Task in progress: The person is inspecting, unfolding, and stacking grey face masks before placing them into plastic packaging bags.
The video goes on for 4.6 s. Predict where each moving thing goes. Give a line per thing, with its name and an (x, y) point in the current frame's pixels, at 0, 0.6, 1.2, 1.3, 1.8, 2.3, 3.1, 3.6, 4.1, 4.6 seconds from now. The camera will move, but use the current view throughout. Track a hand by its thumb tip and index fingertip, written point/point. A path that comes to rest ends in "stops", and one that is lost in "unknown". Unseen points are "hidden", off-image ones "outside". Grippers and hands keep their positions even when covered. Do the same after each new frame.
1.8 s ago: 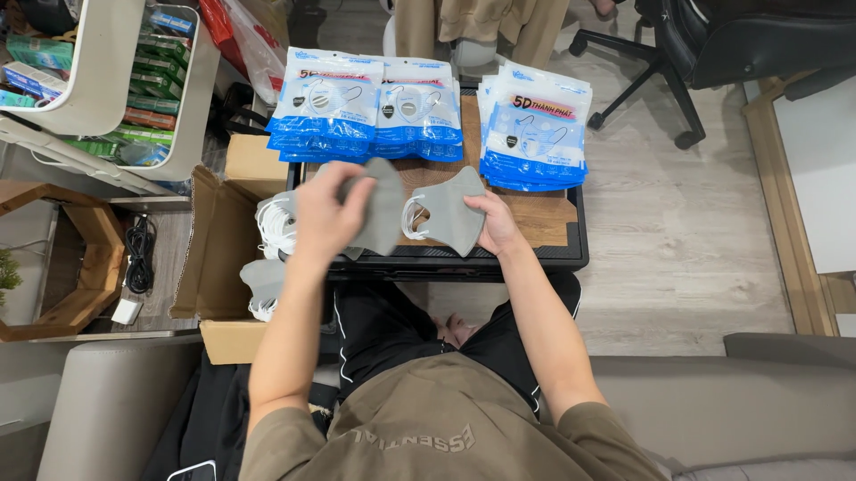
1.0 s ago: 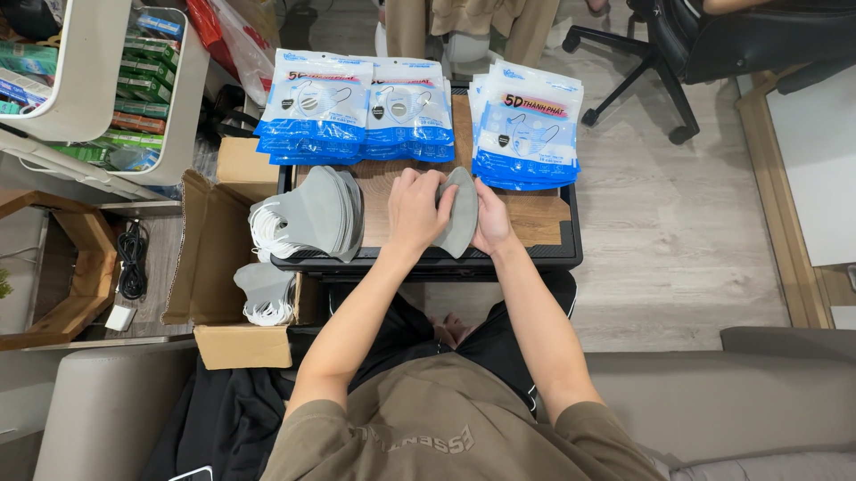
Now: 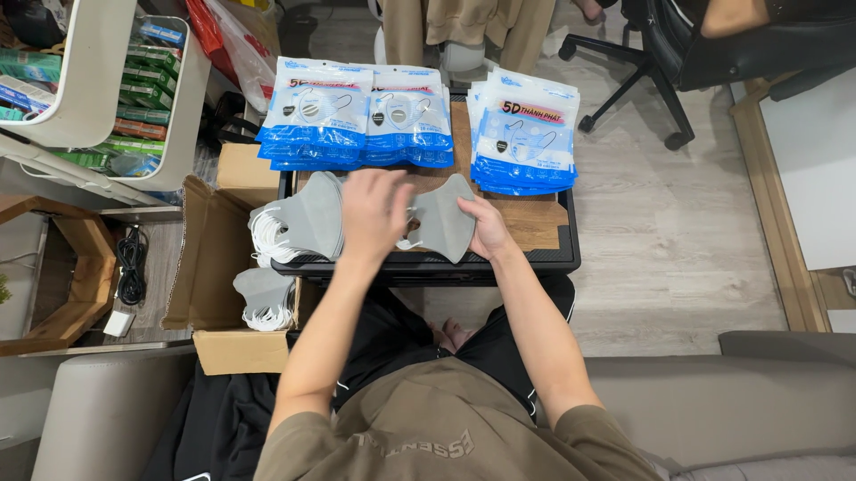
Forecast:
grey face mask: (310, 216) (317, 213) (321, 212) (322, 212) (373, 211) (452, 217) hidden hidden hidden hidden
grey face mask: hidden hidden hidden hidden hidden (316, 215) (316, 215) (316, 215) (323, 212) (417, 221)
left hand: (407, 183)/(404, 177) (334, 205)/(304, 188) (327, 199)/(300, 185) (317, 193)/(300, 187) (366, 186)/(359, 180) (449, 195)/(441, 189) (431, 188)/(420, 182) (313, 188)/(289, 168) (310, 185)/(301, 186) (410, 193)/(408, 194)
right hand: (457, 200)/(448, 190) (457, 198)/(448, 189) (456, 198)/(448, 188) (456, 198)/(448, 188) (456, 198)/(449, 188) (474, 185)/(447, 183) (458, 195)/(446, 187) stops

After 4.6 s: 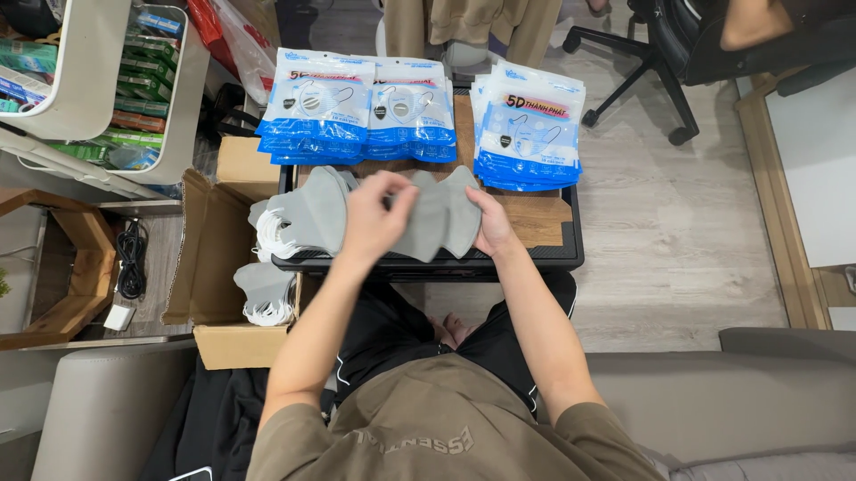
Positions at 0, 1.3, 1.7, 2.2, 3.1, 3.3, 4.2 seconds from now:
bunch of grey face masks: (459, 211) (448, 232) (446, 227) (440, 216) (464, 218) (472, 218) (523, 236)
blue and white plastic mask bag: (532, 124) (532, 124) (526, 127) (529, 125) (421, 196) (413, 187) (419, 212)
left hand: (412, 188)/(410, 189) (510, 137)/(488, 132) (490, 135)/(481, 131) (493, 146)/(482, 135) (452, 161)/(436, 137) (463, 236)/(453, 212) (450, 242)/(452, 244)
right hand: (463, 187)/(452, 183) (439, 210)/(439, 189) (438, 211)/(439, 190) (444, 208)/(444, 187) (453, 204)/(453, 188) (449, 210)/(453, 191) (533, 242)/(529, 223)

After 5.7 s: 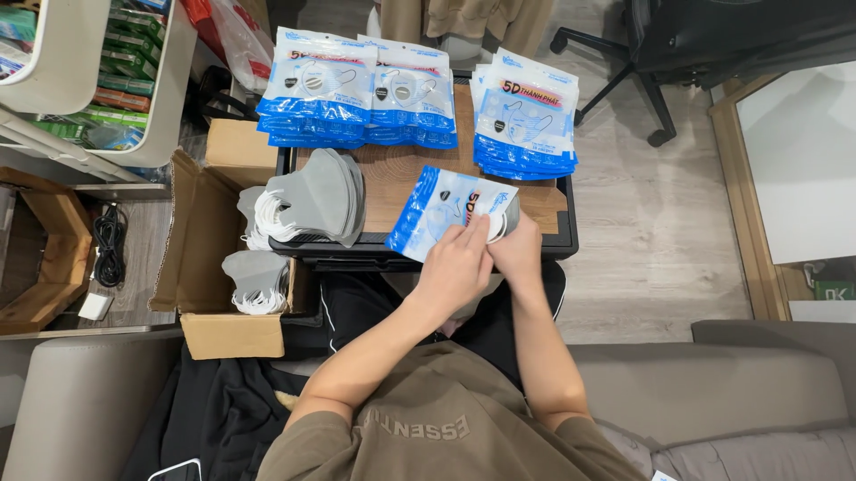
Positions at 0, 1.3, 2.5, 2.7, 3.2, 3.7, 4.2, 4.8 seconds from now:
blue and white plastic mask bag: (451, 218) (473, 248) (474, 241) (477, 242) (482, 243) (487, 247) (485, 250) (480, 250)
left hand: (482, 249)/(484, 214) (457, 237)/(450, 220) (457, 228)/(457, 227) (466, 233)/(467, 232) (476, 238)/(477, 238) (485, 243)/(486, 243) (479, 241)/(479, 244) (449, 230)/(445, 231)
right hand: (470, 219)/(482, 222) (507, 259)/(511, 225) (508, 238)/(516, 231) (502, 237)/(508, 235) (497, 240)/(502, 234) (489, 239)/(494, 237) (487, 239)/(489, 245) (523, 244)/(526, 247)

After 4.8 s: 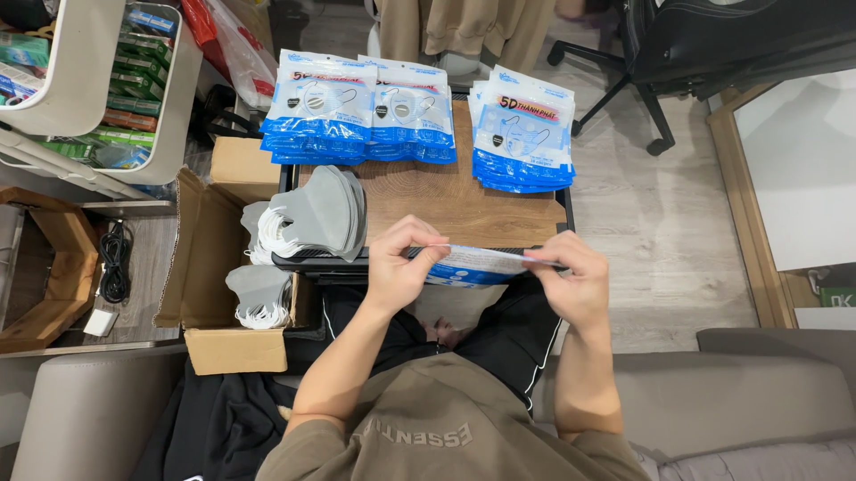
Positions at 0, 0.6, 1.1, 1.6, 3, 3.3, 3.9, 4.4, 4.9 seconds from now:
blue and white plastic mask bag: (479, 263) (601, 269) hidden hidden hidden hidden hidden hidden hidden
bunch of grey face masks: hidden hidden (327, 203) (327, 203) (448, 221) (449, 217) stops
left hand: (448, 243)/(444, 245) (458, 230)/(445, 199) (304, 202)/(299, 194) (346, 196)/(311, 172) (451, 200)/(444, 191) (421, 185)/(418, 171) (344, 184)/(322, 163) (331, 188)/(306, 175) (314, 174)/(308, 169)
right hand: (521, 257)/(524, 260) (593, 291)/(610, 292) unknown

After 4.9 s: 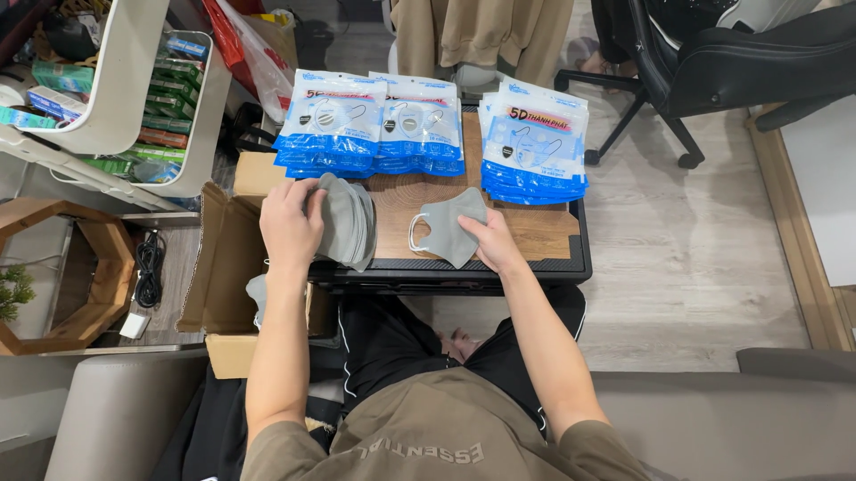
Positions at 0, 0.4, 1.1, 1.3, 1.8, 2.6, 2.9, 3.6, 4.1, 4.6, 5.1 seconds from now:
bunch of grey face masks: (452, 227) (470, 225) (457, 236) (457, 236) (457, 235) (450, 231) (448, 231) (472, 231) (465, 236) (465, 236) (456, 232)
grey face mask: (337, 219) (434, 235) (454, 236) (454, 236) (454, 236) hidden hidden hidden hidden hidden hidden
grey face mask: hidden hidden (331, 224) (331, 224) (331, 224) (331, 224) (338, 221) (444, 238) (461, 236) (463, 236) hidden
left hand: (323, 189)/(318, 184) (434, 211)/(426, 203) (456, 214)/(442, 213) (458, 213)/(441, 215) (460, 213)/(442, 214) (342, 193)/(318, 189) (330, 192)/(320, 178) (454, 203)/(450, 195) (466, 202)/(457, 197) (468, 202)/(455, 202) (449, 196)/(439, 193)
right hand: (459, 217)/(453, 207) (464, 211)/(456, 205) (455, 221)/(452, 220) (455, 223)/(452, 223) (454, 223)/(451, 222) (454, 219)/(450, 216) (456, 220)/(452, 216) (468, 213)/(458, 206) (478, 206)/(459, 199) (478, 207)/(459, 200) (457, 221)/(453, 213)

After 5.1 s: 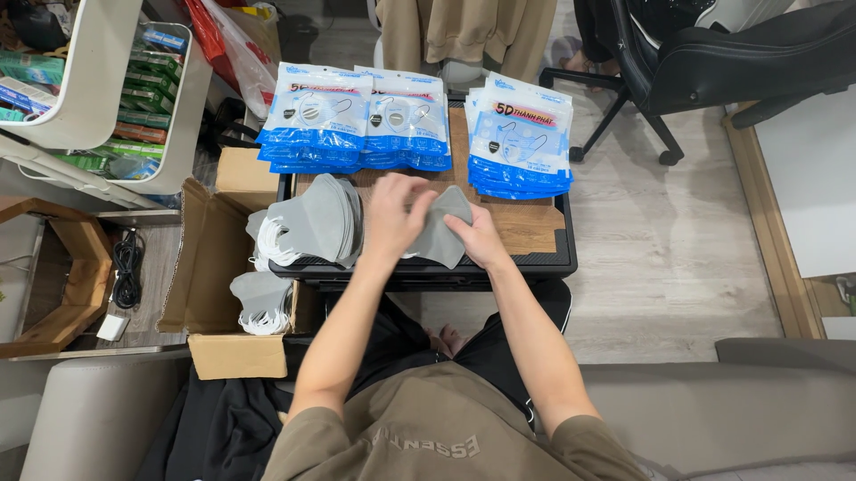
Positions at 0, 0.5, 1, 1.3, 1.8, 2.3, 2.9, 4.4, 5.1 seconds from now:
grey face mask: (312, 219) (320, 218) (331, 216) (421, 225) (453, 228) (449, 227) hidden hidden hidden
grey face mask: hidden hidden hidden (315, 219) (315, 219) (315, 219) (326, 217) (454, 227) (449, 227)
left hand: (436, 191)/(427, 187) (328, 200)/(304, 194) (322, 187)/(314, 191) (421, 197)/(418, 201) (452, 199)/(442, 204) (452, 199)/(432, 197) (328, 188)/(307, 175) (452, 204)/(442, 204) (446, 201)/(429, 194)
right hand: (445, 216)/(441, 208) (449, 213)/(446, 205) (451, 213)/(448, 204) (464, 200)/(451, 196) (471, 199)/(451, 195) (452, 215)/(448, 206) (453, 213)/(449, 203) (474, 197)/(452, 192) (452, 216)/(450, 204)

